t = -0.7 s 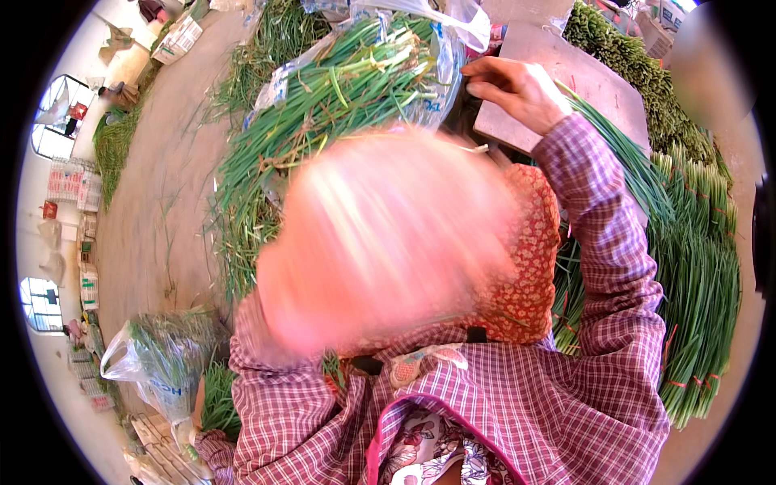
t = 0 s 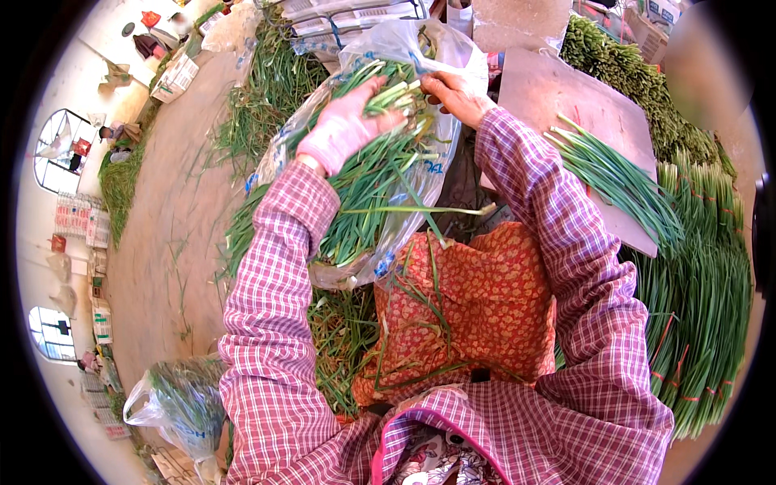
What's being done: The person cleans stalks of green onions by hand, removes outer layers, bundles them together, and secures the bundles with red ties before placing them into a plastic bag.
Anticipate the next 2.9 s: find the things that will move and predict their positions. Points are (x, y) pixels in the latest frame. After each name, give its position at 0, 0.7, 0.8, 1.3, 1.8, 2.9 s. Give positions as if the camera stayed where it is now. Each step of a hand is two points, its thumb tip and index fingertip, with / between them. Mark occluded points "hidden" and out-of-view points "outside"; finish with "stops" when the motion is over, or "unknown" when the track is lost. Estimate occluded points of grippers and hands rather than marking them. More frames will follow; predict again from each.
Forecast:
bunch of untrimmed green onions: (361, 136) (286, 138) (247, 152) (129, 282) (204, 326) (263, 360)
left hand: (399, 121)/(384, 79) (294, 98)/(284, 81) (221, 99)/(224, 87) unknown
right hand: (421, 80)/(419, 82) (367, 134)/(366, 93) (378, 138)/(375, 118) (368, 124)/(372, 107) (181, 334)/(160, 216) (260, 340)/(252, 319)

